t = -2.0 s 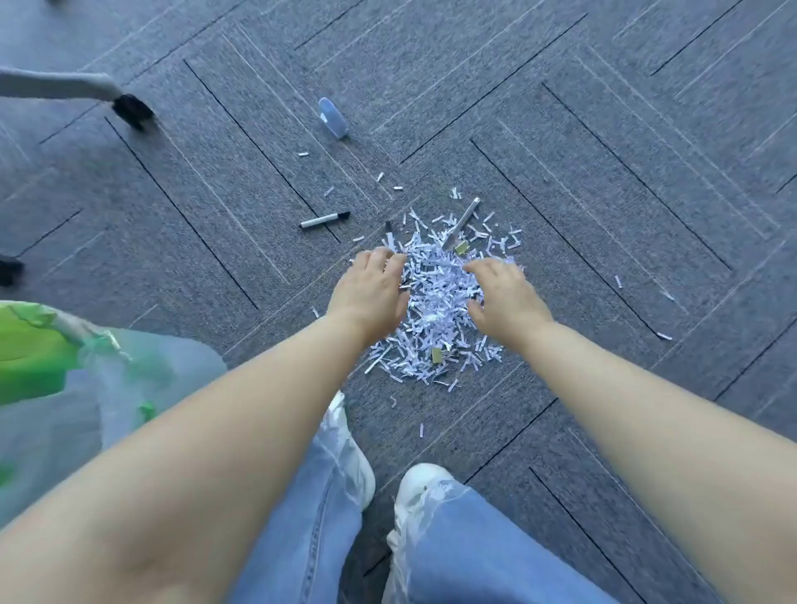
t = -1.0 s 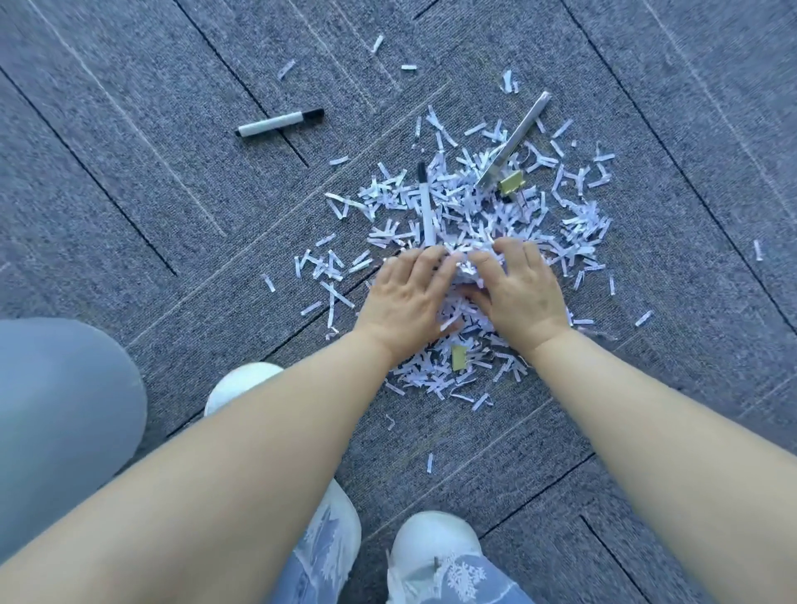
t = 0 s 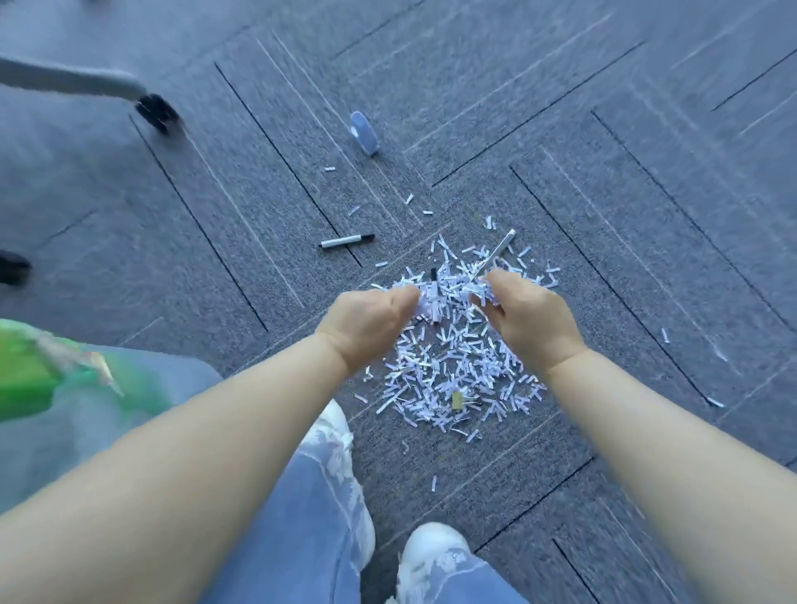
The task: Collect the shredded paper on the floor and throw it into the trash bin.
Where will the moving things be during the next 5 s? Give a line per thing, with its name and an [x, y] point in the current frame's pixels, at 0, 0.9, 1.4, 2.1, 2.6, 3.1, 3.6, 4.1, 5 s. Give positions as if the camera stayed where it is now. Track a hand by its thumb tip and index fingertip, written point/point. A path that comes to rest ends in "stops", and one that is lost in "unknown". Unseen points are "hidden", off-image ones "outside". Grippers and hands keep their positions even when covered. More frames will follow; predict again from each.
shredded white paper: [446, 296] [87, 362] [464, 332] [464, 332] [464, 332] [464, 332] [454, 344] [446, 350] [456, 340]
left hand: [394, 311]/[393, 318] outside outside [59, 411]/[45, 429] [438, 302]/[432, 297] [442, 390]/[432, 326] [432, 382]/[443, 336] [413, 361]/[422, 346] [431, 367]/[423, 314]
right hand: [484, 306]/[492, 296] outside outside/[7, 438] [161, 362]/[168, 372] [533, 332]/[534, 317] [483, 384]/[508, 322] [449, 368]/[452, 307] [457, 351]/[463, 331] [470, 335]/[484, 295]

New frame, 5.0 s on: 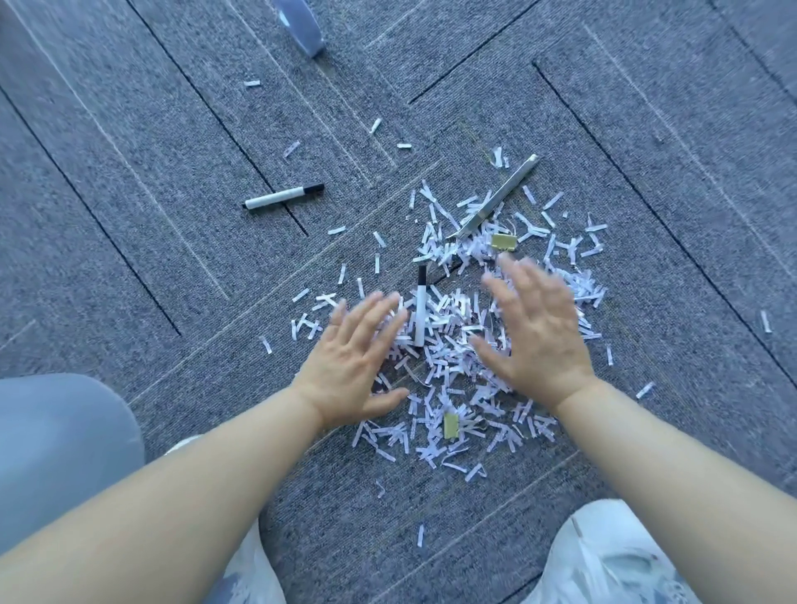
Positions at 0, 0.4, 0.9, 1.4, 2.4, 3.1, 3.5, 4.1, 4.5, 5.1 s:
shredded white paper: [451, 336] [443, 353] [438, 358] [439, 351] outside [423, 352] stops
left hand: [413, 382]/[400, 302] [428, 405]/[406, 318] [439, 398]/[418, 325] [417, 359]/[413, 354] unknown
right hand: [470, 334]/[490, 272] [460, 378]/[468, 325] [438, 382]/[447, 316] [488, 351]/[471, 352] unknown

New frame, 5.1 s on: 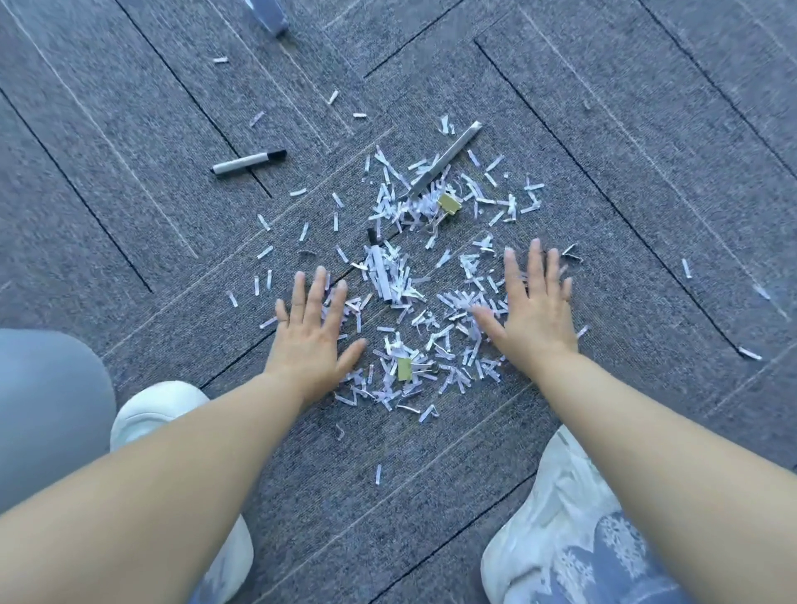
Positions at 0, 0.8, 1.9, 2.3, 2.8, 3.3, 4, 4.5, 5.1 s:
shredded white paper: [430, 305] [400, 330] [392, 318] [389, 309] [381, 300] [381, 300] [394, 309] [405, 334] [317, 192]
yellow binder clip: [405, 369] [405, 369] [405, 369] [405, 369] [402, 337] [398, 310] [433, 237] stops
white marker with black cap: [379, 264] [379, 264] [379, 264] [379, 264] [344, 280] [333, 273] [307, 257] stops
left hand: [366, 335]/[338, 276] [373, 364]/[376, 308] [392, 375]/[374, 312] [390, 349]/[395, 298] [374, 354]/[366, 310] [367, 350]/[350, 301] [387, 336]/[370, 275] [384, 325]/[383, 319] [25, 240]/[33, 250]
right hand: [473, 301]/[513, 244] [430, 379]/[424, 325] [407, 371]/[411, 280] [407, 360]/[405, 308] [403, 349]/[414, 319] [398, 314]/[409, 297] [387, 357]/[387, 274] [419, 329]/[419, 326] [131, 151]/[203, 171]

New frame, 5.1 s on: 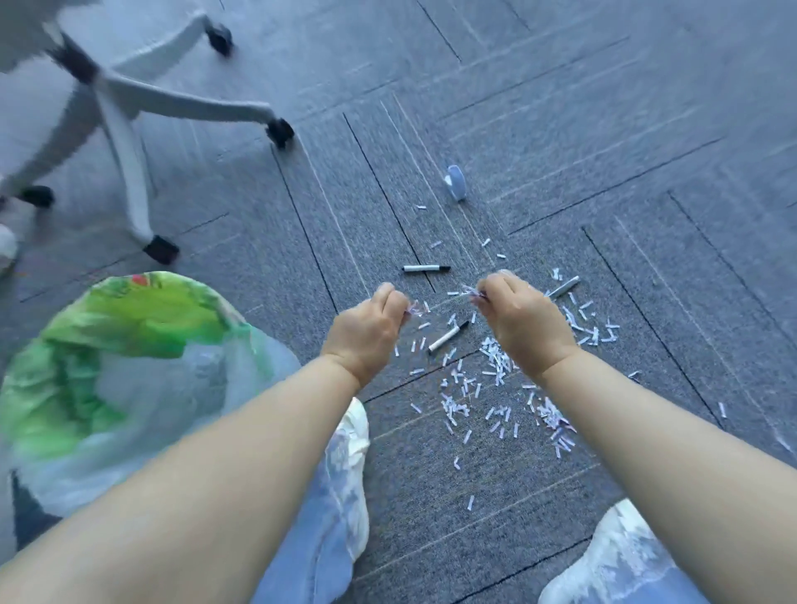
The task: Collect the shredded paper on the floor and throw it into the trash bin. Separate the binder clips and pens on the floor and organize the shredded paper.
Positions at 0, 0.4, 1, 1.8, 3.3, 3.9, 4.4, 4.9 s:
shredded white paper: [463, 295] [289, 287] [532, 333] [532, 333] [532, 333] [532, 333] [532, 333] [545, 316]
clear and black pen: [563, 289] [563, 289] [563, 289] [563, 289] [559, 287] [553, 296] [577, 261] [583, 276]
left hand: [403, 312]/[395, 314] [70, 347]/[63, 352] [121, 415]/[95, 355] [231, 359]/[231, 350] [527, 334]/[540, 303] [520, 321]/[526, 288] [524, 314]/[529, 280] [518, 348]/[531, 317]
right hand: [476, 295]/[486, 302] [139, 311]/[191, 309] [129, 406]/[127, 338] [328, 352]/[330, 318] [577, 301]/[567, 285] [571, 293]/[554, 278] [588, 269]/[579, 251] [552, 336]/[542, 324]

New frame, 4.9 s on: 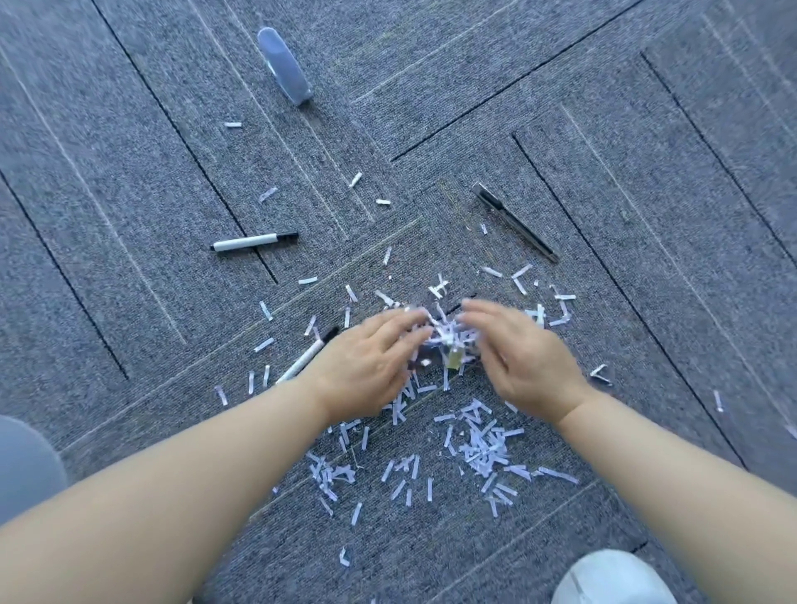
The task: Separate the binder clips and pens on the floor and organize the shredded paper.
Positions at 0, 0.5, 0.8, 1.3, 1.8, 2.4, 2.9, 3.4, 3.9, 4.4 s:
shredded white paper: [446, 336] [530, 383] [530, 383] [530, 383] [530, 383] [434, 376] [418, 396] [434, 413] [433, 407] [424, 399]
yellow binder clip: [455, 359] [455, 359] [455, 365] [463, 360] [458, 245] stops
yellow binder clip: [478, 323] [482, 336] [531, 349] [574, 272] [584, 267] stops
left hand: [421, 365]/[437, 309] [436, 336]/[458, 297] [440, 393]/[450, 357] [469, 375]/[466, 348] [465, 271]/[462, 219] [413, 329]/[391, 265] [375, 466]/[393, 394] [396, 456]/[364, 375] [367, 564]/[366, 422] [413, 467]/[398, 370]
right hand: [472, 340]/[458, 314] [482, 340]/[478, 326] [513, 353]/[513, 328] [582, 259]/[573, 257] [497, 345]/[518, 287] [436, 395]/[423, 347] [440, 398]/[434, 340] [471, 423]/[513, 360] [465, 533]/[484, 414] [424, 473]/[422, 370]

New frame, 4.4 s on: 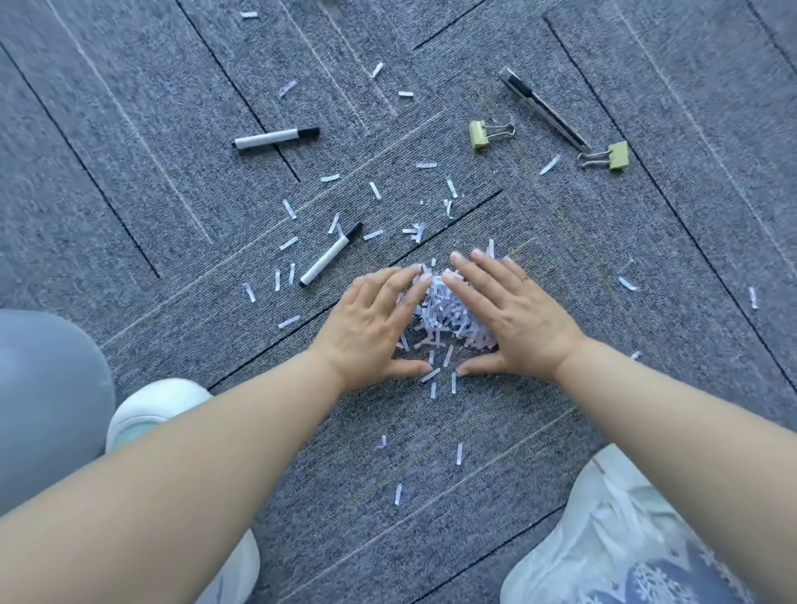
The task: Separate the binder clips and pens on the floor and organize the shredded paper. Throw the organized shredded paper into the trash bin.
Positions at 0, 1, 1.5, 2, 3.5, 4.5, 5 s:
shredded white paper: [446, 311] [413, 259] outside [413, 317] stops
left hand: [438, 358]/[423, 261] [313, 279]/[309, 274] unknown
right hand: [450, 362]/[446, 268] [402, 241]/[426, 241] unknown

